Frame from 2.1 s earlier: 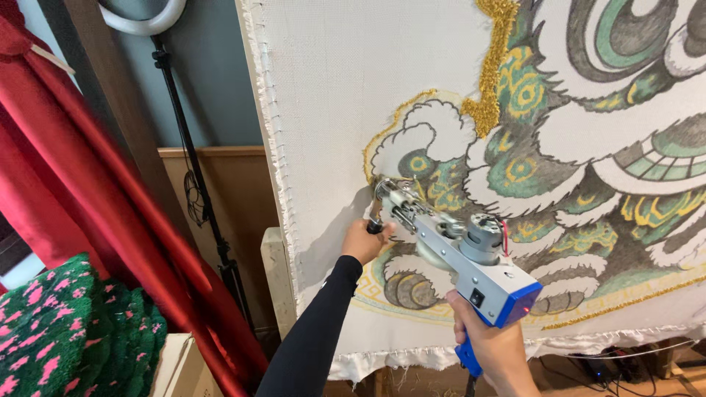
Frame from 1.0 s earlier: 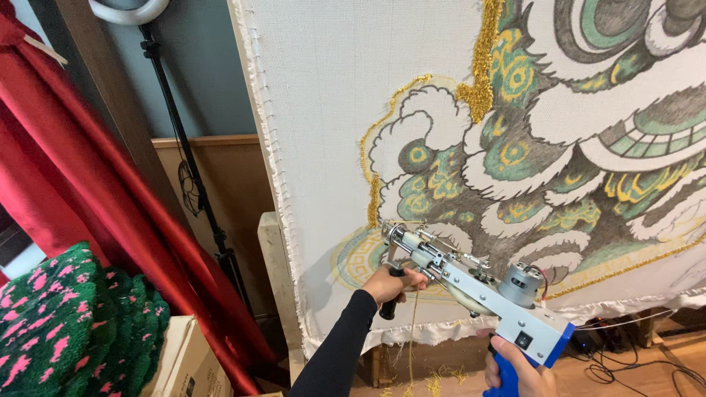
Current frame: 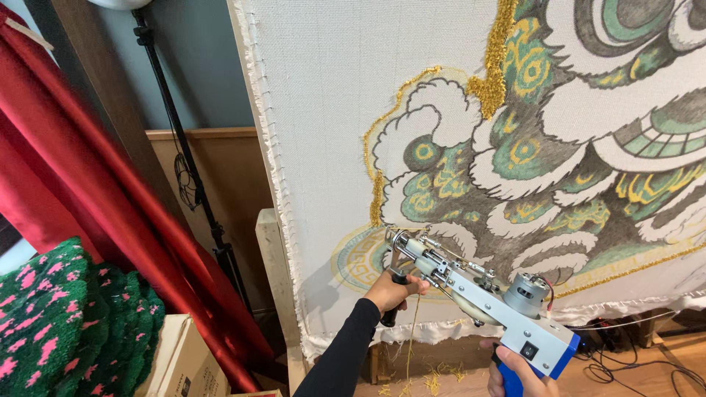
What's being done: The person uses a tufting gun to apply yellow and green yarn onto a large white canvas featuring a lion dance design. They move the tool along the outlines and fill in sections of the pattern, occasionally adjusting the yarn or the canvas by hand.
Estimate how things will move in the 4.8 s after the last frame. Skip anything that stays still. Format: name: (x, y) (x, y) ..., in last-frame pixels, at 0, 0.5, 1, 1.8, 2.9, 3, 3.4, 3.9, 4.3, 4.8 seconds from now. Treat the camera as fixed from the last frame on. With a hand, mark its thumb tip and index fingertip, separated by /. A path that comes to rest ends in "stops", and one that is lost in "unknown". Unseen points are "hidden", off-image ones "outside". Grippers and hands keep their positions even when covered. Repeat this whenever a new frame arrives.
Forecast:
silver and blue tufting gun: (491, 304) (485, 299) (477, 293) (459, 276) (438, 261) (438, 260) (443, 264) (443, 261) (442, 258) (449, 256)
left hand: (427, 284)/(415, 289) (422, 278)/(416, 286) (417, 273)/(410, 283) (406, 256)/(399, 266) (385, 240)/(373, 254) (384, 240)/(373, 253) (383, 240)/(371, 250) (383, 236)/(372, 247) (382, 232)/(372, 245) (377, 231)/(361, 236)
right hand: (500, 351)/(486, 346) (495, 344)/(482, 340) (485, 336)/(479, 328) (468, 314)/(478, 293) (445, 298)/(453, 284) (444, 299)/(453, 289) (440, 299)/(446, 305) (440, 296)/(443, 301) (438, 296)/(445, 302) (447, 289)/(445, 296)

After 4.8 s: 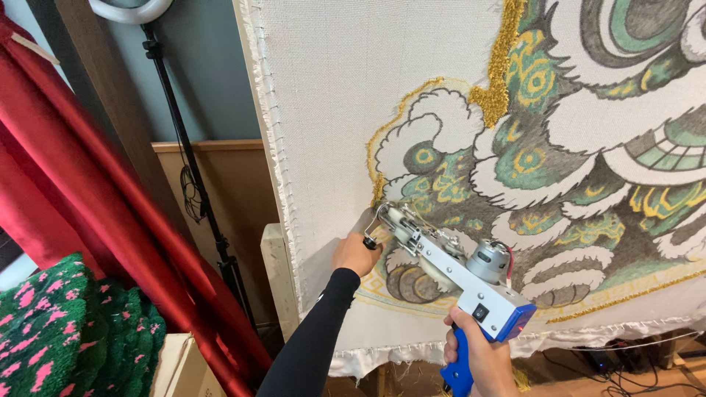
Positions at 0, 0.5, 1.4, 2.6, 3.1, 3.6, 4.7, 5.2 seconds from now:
silver and blue tufting gun: (458, 273) (463, 269) (468, 265) (478, 271) (517, 298) (541, 304) (444, 238) (332, 238)
strand of golden yellow yarn: (412, 350) (412, 350) (412, 350) (412, 350) (412, 350) (412, 350) (437, 308) (546, 320)
left hand: (384, 246)/(367, 249) (383, 243)/(366, 246) (388, 239)/(370, 241) (399, 245)/(381, 249) (442, 278)/(436, 273) (455, 280)/(455, 278) (360, 259)/(359, 255) (276, 277)/(279, 273)
right hand: (456, 310)/(454, 317) (462, 305)/(454, 319) (471, 303)/(455, 318) (484, 312)/(463, 323) (542, 349)/(508, 351) (570, 365)/(532, 357) (462, 339)/(424, 327) (670, 155)/(627, 167)

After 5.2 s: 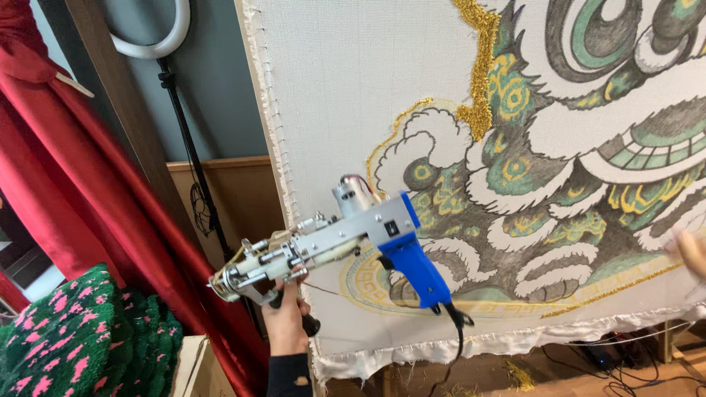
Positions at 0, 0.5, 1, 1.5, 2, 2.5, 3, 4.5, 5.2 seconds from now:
silver and blue tufting gun: (340, 240) (330, 331) (362, 292) (451, 244) (529, 260) (512, 287) (505, 285) (483, 278) (449, 273)
strand of golden yellow yarn: (529, 304) (435, 72) (395, 322) stops
left hand: (292, 276)/(294, 273) (282, 347)/(282, 346) (303, 317)/(305, 318) (383, 270)/(386, 272) (453, 264)/(445, 281) (447, 280)/(437, 300) (441, 277)/(429, 298) (429, 269)/(418, 286) (394, 262)/(379, 269)
right hand: (621, 158)/(590, 170) (415, 14)/(416, 23) (469, 303)/(427, 285) (490, 272)/(478, 285) (561, 299)/(565, 313) (532, 325)/(546, 306) (519, 320)/(532, 300) (497, 311)/(506, 291) (460, 305)/(473, 294)

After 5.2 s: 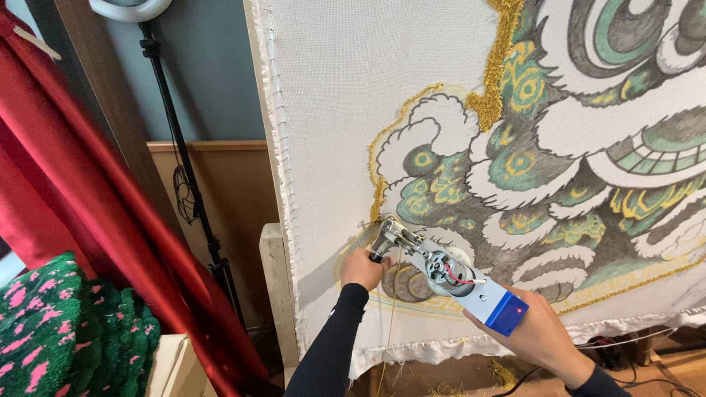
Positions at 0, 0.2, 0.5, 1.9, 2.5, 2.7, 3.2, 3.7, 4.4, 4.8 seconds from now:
left hand: (391, 261)/(374, 268) (389, 261)/(374, 265) (388, 258)/(372, 263) (386, 257)/(366, 259) (383, 256)/(364, 254) (383, 254)/(365, 254) (380, 253)/(364, 253) (382, 252)/(365, 253) stops
right hand: (467, 314)/(480, 301) (464, 315)/(475, 300) (464, 315)/(474, 304) (458, 314)/(465, 295) (456, 319)/(467, 303) (453, 317)/(465, 314) (449, 316)/(447, 330) (450, 315)/(454, 322) (451, 315)/(462, 321) (453, 314)/(460, 322)

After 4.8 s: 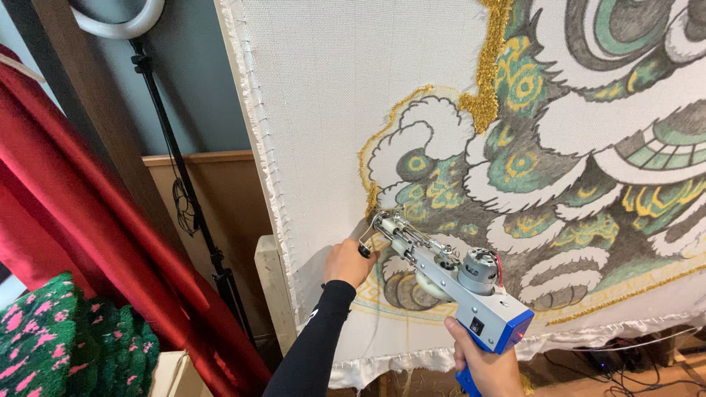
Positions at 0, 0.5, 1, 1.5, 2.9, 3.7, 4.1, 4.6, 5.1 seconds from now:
silver and blue tufting gun: (455, 285) (456, 280) (458, 278) (457, 278) (493, 295) (531, 305) (510, 301) (502, 298) (490, 288)
left hand: (378, 254)/(360, 256) (379, 252)/(360, 252) (379, 250)/(360, 250) (380, 249)/(362, 250) (423, 272)/(422, 265) (452, 274)/(449, 281) (434, 281)/(431, 286) (424, 290)/(421, 292) (425, 276)/(419, 283)
right hand: (450, 322)/(457, 331) (452, 318)/(450, 330) (455, 315)/(450, 329) (457, 314)/(447, 332) (503, 351)/(487, 348) (551, 373)/(519, 357) (533, 367)/(510, 352) (521, 358)/(496, 346) (503, 341)/(487, 330)

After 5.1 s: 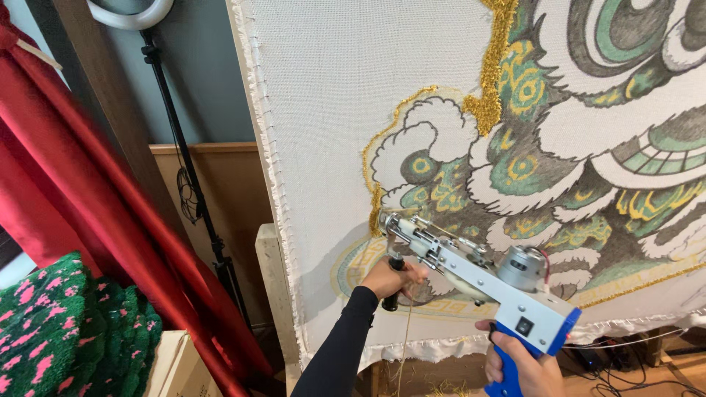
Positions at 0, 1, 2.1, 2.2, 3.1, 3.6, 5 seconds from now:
silver and blue tufting gun: (485, 285) (449, 268) (453, 259) (453, 256) (537, 290) (501, 298) (451, 266)
left hand: (423, 271)/(416, 278) (394, 242)/(388, 241) (391, 231)/(383, 230) (392, 229)/(384, 228) (454, 258)/(453, 263) (430, 275)/(430, 281) (401, 243)/(401, 247)
right hand: (496, 335)/(481, 324) (447, 315)/(452, 309) (447, 306)/(452, 307) (447, 305)/(452, 307) (551, 352)/(526, 333) (513, 352)/(494, 340) (457, 312)/(466, 295)

